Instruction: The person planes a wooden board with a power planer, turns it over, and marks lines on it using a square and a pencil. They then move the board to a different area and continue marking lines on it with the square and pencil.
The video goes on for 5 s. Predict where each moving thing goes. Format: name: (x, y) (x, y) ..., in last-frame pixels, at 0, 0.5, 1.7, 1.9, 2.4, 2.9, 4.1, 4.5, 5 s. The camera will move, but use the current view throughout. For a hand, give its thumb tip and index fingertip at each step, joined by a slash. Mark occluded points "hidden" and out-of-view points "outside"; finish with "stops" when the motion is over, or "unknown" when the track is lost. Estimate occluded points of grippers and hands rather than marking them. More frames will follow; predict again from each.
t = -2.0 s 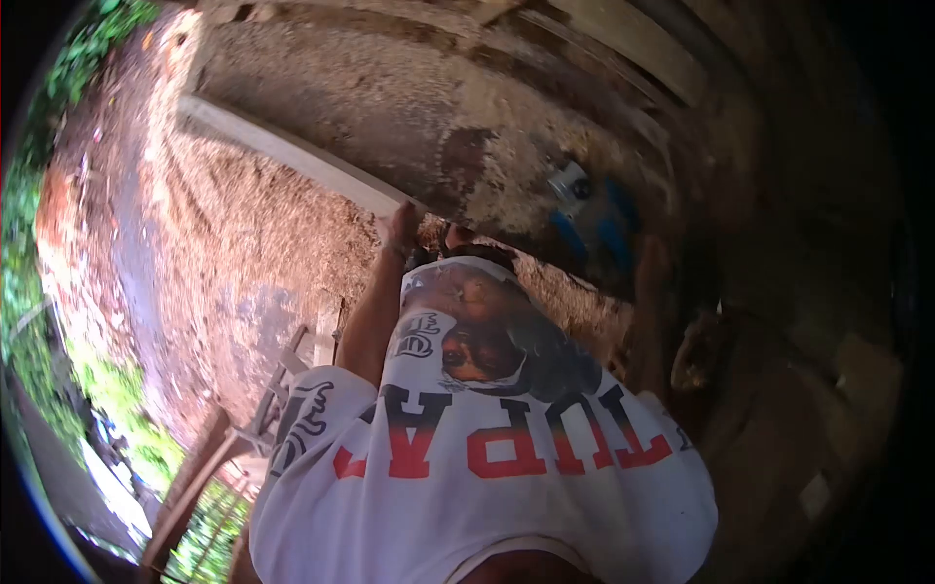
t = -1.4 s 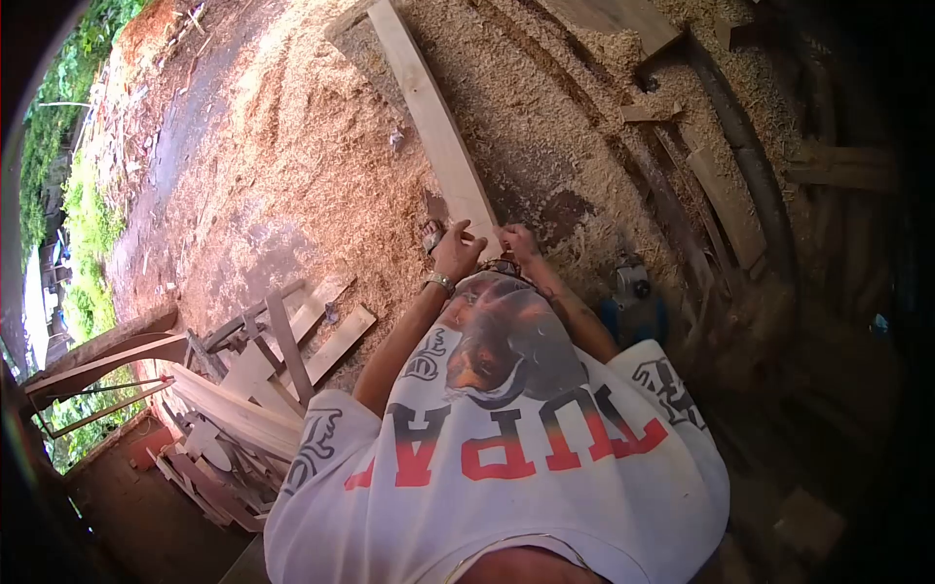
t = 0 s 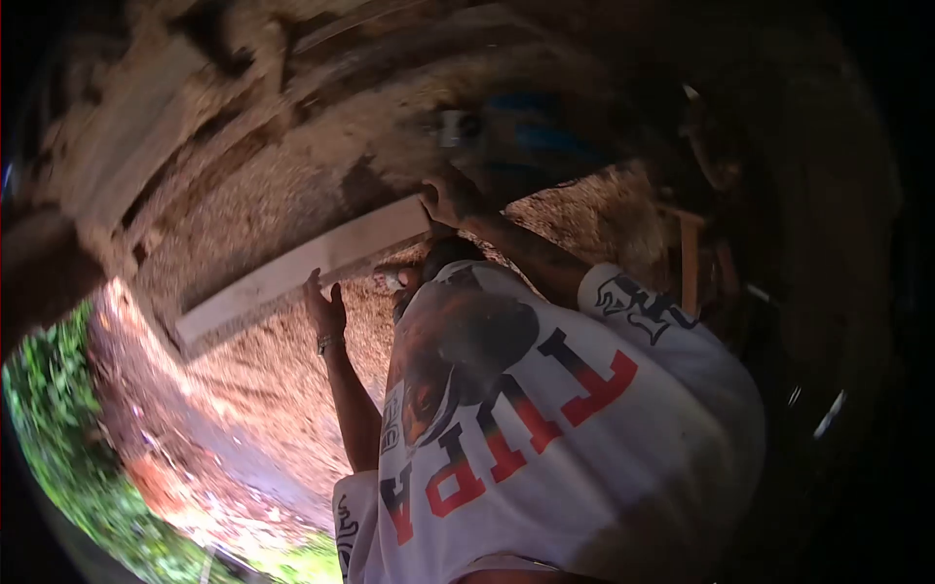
long pale wooden board: (304, 264) (236, 300) stops
metal try square with black handle: hidden hidden hidden hidden (505, 520) (505, 520) (505, 520) (512, 509) (471, 540)
yellow pencil: hidden hidden (344, 416) (364, 452) (324, 487) (302, 505) (454, 579) (482, 549) (527, 537)
left hand: (335, 286)/(317, 268) (377, 254)/(358, 216) (476, 415)/(471, 416) (504, 433)/(497, 433) outside outside (488, 540)/(491, 535) (504, 510)/(506, 503) (458, 544)/(459, 540)
right hand: (421, 191)/(425, 180) (572, 90)/(575, 84) (352, 418)/(349, 412) (372, 454)/(372, 444) (340, 394)/(342, 377) (308, 507)/(308, 496) (456, 580)/(452, 577) (477, 551)/(475, 549) (521, 536)/(526, 536)

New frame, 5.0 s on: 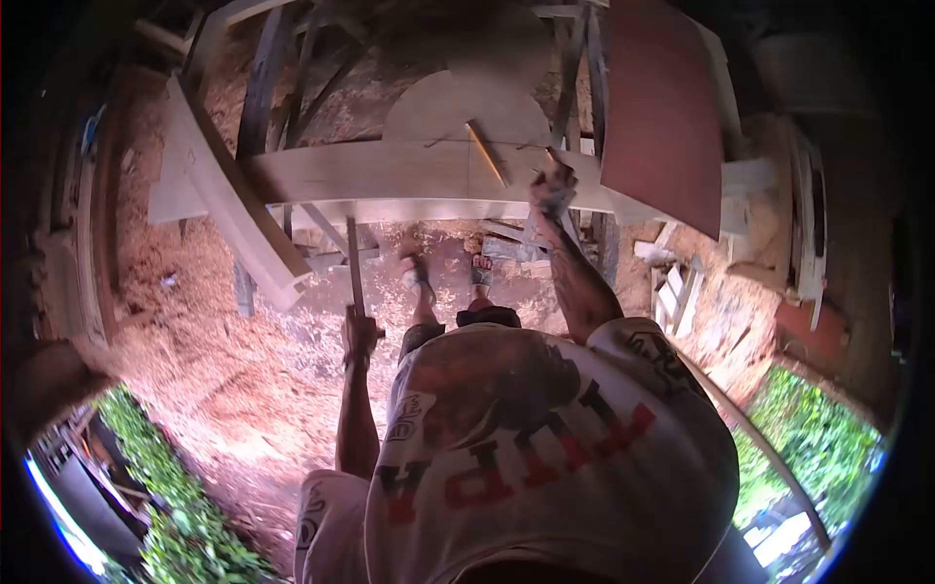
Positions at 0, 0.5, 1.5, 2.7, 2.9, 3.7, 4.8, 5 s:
metal try square with black handle: (355, 274) (297, 356) (246, 443) (70, 227) (73, 199) (77, 193) stops
yellow pencil: (555, 161) (523, 207) hidden (89, 217) (89, 213) (90, 198) stops
left hand: (368, 317)/(362, 307) (400, 420)/(406, 421) (264, 428)/(267, 426) (78, 233)/(80, 231) (75, 210)/(77, 208) (78, 202)/(77, 196) stops
right hand: (538, 174)/(550, 163) (526, 224)/(531, 232) (165, 348)/(180, 351) (88, 221)/(91, 221) (82, 209)/(86, 208) (88, 202)/(89, 203) stops

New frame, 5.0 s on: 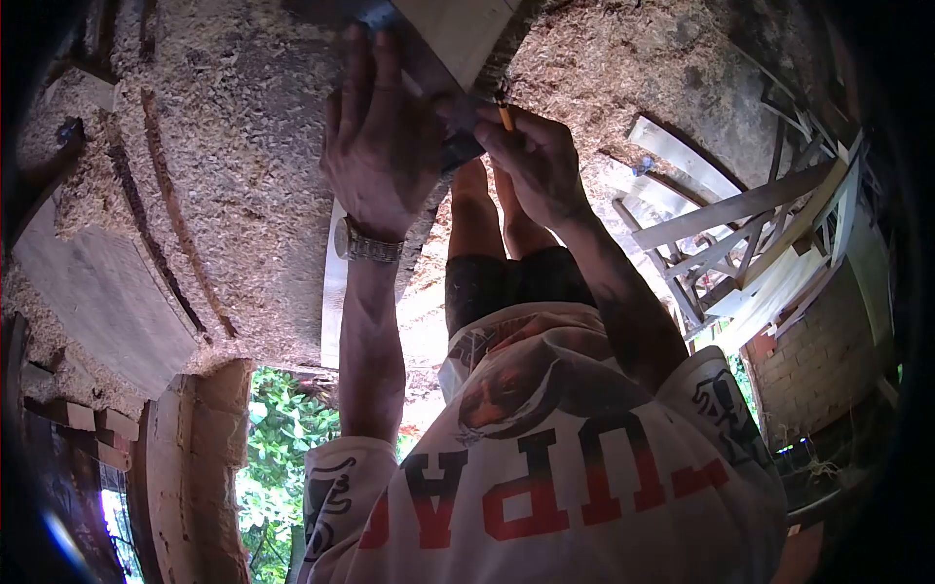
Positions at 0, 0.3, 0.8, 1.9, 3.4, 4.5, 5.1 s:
yellow pencil: (505, 117) (506, 115) (506, 113) (506, 115) (517, 118) (521, 90) (546, 161)
left hand: (437, 101)/(388, 32) (438, 99)/(386, 31) (455, 97)/(387, 31) (447, 96)/(399, 42) (423, 96)/(417, 66) (432, 98)/(419, 63) (444, 99)/(402, 39)
right hand: (483, 133)/(469, 115) (480, 128)/(467, 116) (480, 127)/(470, 118) (481, 128)/(471, 126) (463, 93)/(453, 64) (500, 104)/(482, 63) (510, 135)/(496, 105)

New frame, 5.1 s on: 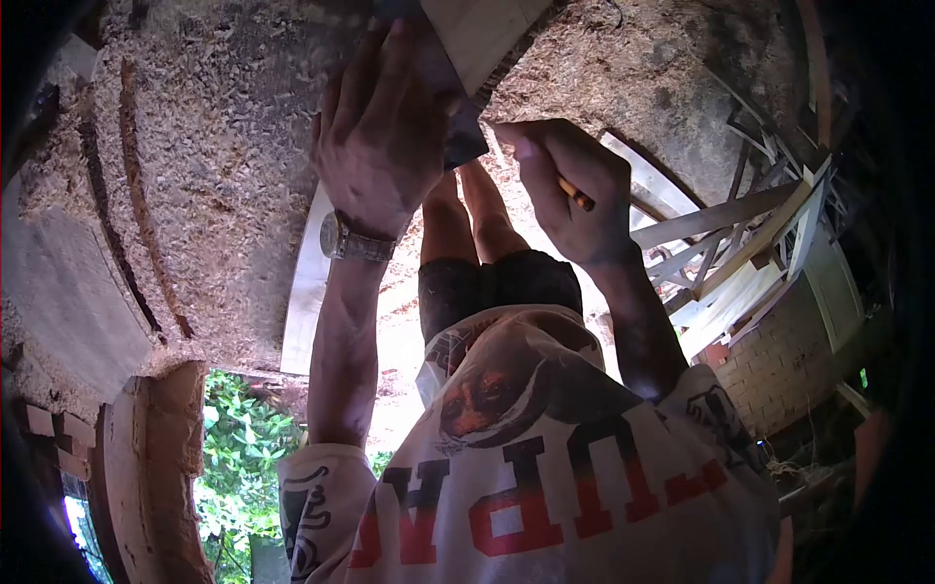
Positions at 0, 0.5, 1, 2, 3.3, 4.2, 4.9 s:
long pale wooden board: (460, 41) (460, 41) (460, 41) (345, 141) (314, 148) stops
metal try square with black handle: (435, 66) (441, 68) (430, 60) (333, 87) (356, 122) (349, 103) (347, 102)
yellow pencil: (548, 172) (545, 185) (499, 134) hidden (482, 32) (418, 98) (419, 104)
left hand: (446, 101)/(420, 35) (444, 104)/(420, 27) (442, 104)/(399, 33) (320, 152)/(315, 121) (303, 106)/(281, 96) (321, 92)/(280, 74) (321, 93)/(284, 77)
right hand: (515, 144)/(505, 113) (522, 164)/(512, 140) (466, 127)/(453, 129) (428, 128)/(429, 138) outside/(458, 25) (405, 99)/(357, 68) (401, 101)/(362, 69)

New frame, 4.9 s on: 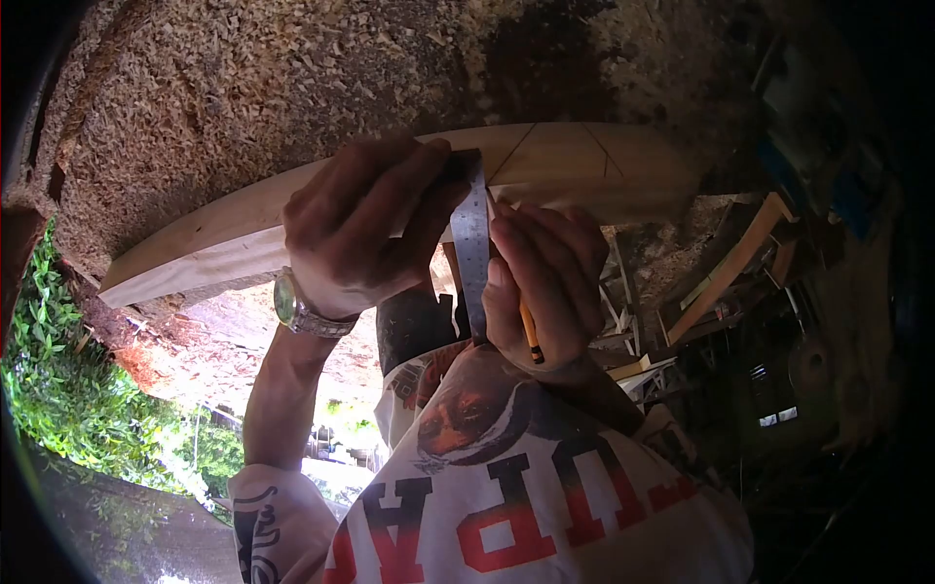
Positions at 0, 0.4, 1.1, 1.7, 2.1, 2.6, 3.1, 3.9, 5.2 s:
metal try square with black handle: (470, 231) (469, 230) (471, 229) (473, 229) (473, 229) (470, 231) (470, 231) (474, 235) (479, 259)
yellow pencil: (519, 292) (530, 294) (538, 296) (526, 296) (526, 296) (515, 297) (511, 308) (520, 315) (533, 303)
left hand: (441, 177)/(446, 145) (452, 172)/(439, 150) (442, 177)/(446, 146) (439, 176)/(446, 145) (441, 180)/(444, 144) (448, 192)/(444, 145) (451, 191)/(445, 144) (443, 186)/(444, 153) (444, 185)/(453, 166)
right hand: (498, 263)/(503, 217) (503, 257)/(508, 215) (510, 255)/(516, 217) (493, 260)/(506, 214) (488, 263)/(507, 212) (480, 264)/(500, 216) (485, 268)/(503, 227) (498, 270)/(513, 235) (528, 307)/(518, 291)

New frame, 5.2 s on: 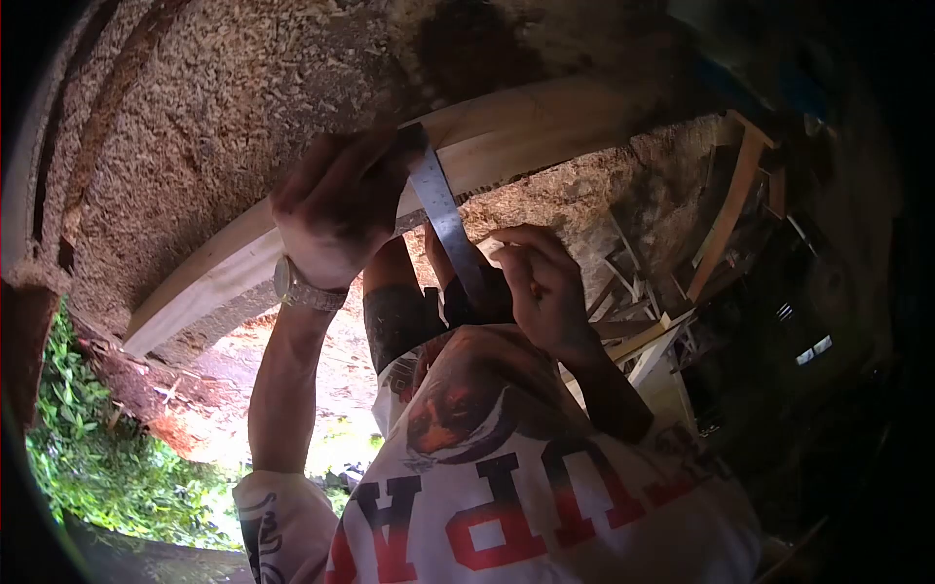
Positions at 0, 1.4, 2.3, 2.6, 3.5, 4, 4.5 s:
long pale wooden board: (348, 190) (342, 194) (408, 189) stops
metal try square with black handle: (440, 207) (605, 258) (457, 205) (448, 152) (476, 200) (489, 158) (491, 145)
yellow pencil: (511, 251) (557, 347) (499, 288) (479, 267) (547, 224) (570, 257) (558, 261)
left hand: (398, 156)/(398, 136) (308, 241)/(326, 156) (423, 335)/(439, 249) (444, 257)/(447, 206) (460, 207)/(502, 193) (457, 203)/(497, 187) (456, 200)/(487, 181)
right hand: (507, 255)/(496, 245) (562, 310)/(533, 320) (641, 277)/(630, 256) (466, 256)/(449, 250) (606, 216)/(528, 196) (564, 240)/(555, 218) (548, 253)/(543, 236)

